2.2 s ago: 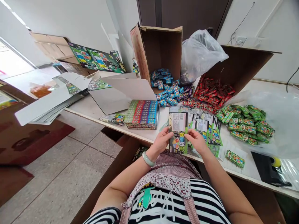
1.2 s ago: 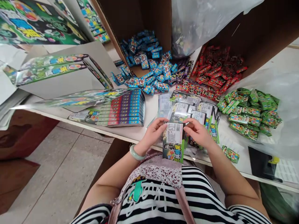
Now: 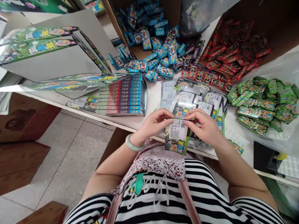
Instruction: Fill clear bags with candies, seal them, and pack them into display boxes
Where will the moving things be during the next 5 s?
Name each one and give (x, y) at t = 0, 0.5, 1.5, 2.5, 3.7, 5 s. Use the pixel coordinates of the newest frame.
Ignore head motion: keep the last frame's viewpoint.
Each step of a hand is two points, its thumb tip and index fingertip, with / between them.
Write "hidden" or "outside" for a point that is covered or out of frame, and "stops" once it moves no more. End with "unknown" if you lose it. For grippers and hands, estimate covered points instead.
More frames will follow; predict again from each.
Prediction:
clear bag with black and green printed card: (178, 136) (182, 134) (187, 140) (186, 136) (175, 118) (178, 119)
left hand: (176, 121)/(174, 118) (177, 117)/(176, 114) (188, 119)/(185, 120) (187, 119)/(188, 114) (173, 127)/(179, 109) (175, 130)/(184, 109)
right hand: (186, 122)/(185, 122) (239, 130)/(235, 127) (194, 119)/(193, 122) unknown

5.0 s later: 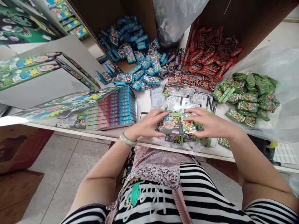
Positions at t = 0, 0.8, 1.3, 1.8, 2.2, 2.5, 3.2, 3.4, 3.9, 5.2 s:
clear bag with black and green printed card: (167, 123) (167, 118) (162, 117) (161, 115) (160, 116) (165, 117) (168, 119) (167, 119) (160, 117) (163, 118)
red candy pack: hidden hidden (199, 82) (201, 74) (191, 104) (190, 105) (181, 118) hidden hidden hidden
left hand: (166, 135)/(171, 113) (169, 130)/(168, 107) (164, 128)/(161, 105) (163, 126)/(159, 104) (164, 127)/(159, 105) (168, 128)/(163, 106) (168, 133)/(166, 108) (168, 132)/(165, 107) (163, 130)/(156, 105) (167, 131)/(161, 107)
right hand: (192, 132)/(182, 121) (179, 124)/(174, 115) (199, 84)/(201, 80) (201, 78)/(202, 74) (199, 109)/(194, 107) (189, 111)/(192, 99) (181, 129)/(175, 112) (178, 127)/(175, 123) (167, 74)/(164, 67) (190, 122)/(183, 104)

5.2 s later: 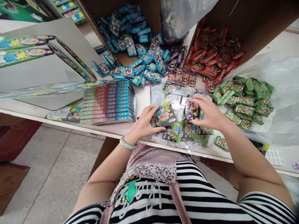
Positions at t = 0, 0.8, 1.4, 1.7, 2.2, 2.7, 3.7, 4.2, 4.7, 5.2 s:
clear bag with black and green printed card: (163, 116) (169, 116) (153, 111) (153, 110) (147, 110) (162, 115) (167, 124) (172, 132) (168, 141) (165, 140)
purple candy pack: (193, 111) (181, 113) hidden hidden hidden hidden hidden hidden hidden hidden
blue candy pack: hidden hidden (146, 75) (151, 77) (171, 83) (189, 118) (179, 121) (180, 117) (170, 126) (169, 126)
left hand: (165, 129)/(161, 105) (169, 130)/(166, 106) (159, 122)/(150, 102) (157, 123)/(149, 102) (152, 122)/(144, 102) (164, 128)/(159, 105) (168, 138)/(165, 113) (169, 128)/(169, 118) (165, 139)/(164, 123) (161, 138)/(160, 125)
right hand: (189, 121)/(184, 103) (181, 122)/(180, 109) (164, 101)/(158, 98) (150, 80)/(157, 77) (170, 84)/(172, 83) (190, 109)/(188, 104) (181, 131)/(176, 114) (181, 124)/(177, 115) (173, 132)/(167, 128) (175, 131)/(179, 123)

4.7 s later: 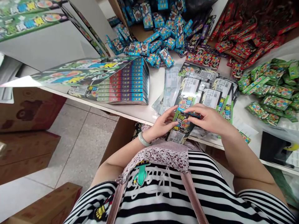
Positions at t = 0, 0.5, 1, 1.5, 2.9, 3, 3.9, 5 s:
left hand: (178, 124)/(179, 107) (175, 122)/(174, 109) (175, 122)/(176, 108) (174, 108)/(172, 110) (177, 112)/(179, 108) (177, 110)/(178, 108) (184, 113)/(181, 111) (172, 129)/(174, 119)
right hand: (188, 118)/(182, 113) (190, 116)/(196, 109) (192, 118)/(197, 113) (190, 112)/(190, 113) (193, 117)/(188, 112) (204, 121)/(201, 113) (225, 117)/(225, 120) (185, 109)/(185, 110)

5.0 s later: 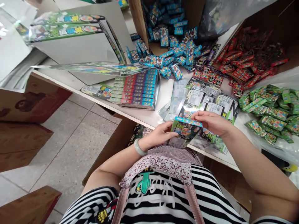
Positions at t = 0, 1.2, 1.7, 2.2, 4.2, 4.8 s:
clear bag with black and green printed card: (185, 132) (123, 68) (121, 61) (115, 60) hidden hidden
green and black candy display box: (135, 87) (135, 87) (135, 87) (135, 87) (130, 88) (119, 85)
left hand: (179, 135)/(182, 125) (109, 80)/(115, 80) (132, 84)/(131, 79) (132, 86)/(131, 82) unknown
right hand: (192, 118)/(192, 119) (132, 67)/(123, 60) (132, 63)/(124, 53) (128, 64)/(119, 53) (144, 74)/(145, 74) (137, 86)/(138, 62)

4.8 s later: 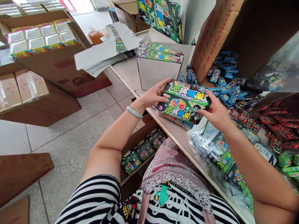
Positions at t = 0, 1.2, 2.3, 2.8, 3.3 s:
left hand: (172, 99)/(174, 84) (162, 114)/(162, 105) (160, 116)/(157, 117) (161, 116)/(159, 114) (166, 113)/(162, 100)
right hand: (196, 110)/(202, 93) (188, 128)/(189, 121) (189, 130)/(192, 120) (191, 130)/(190, 121) (189, 130)/(190, 122)

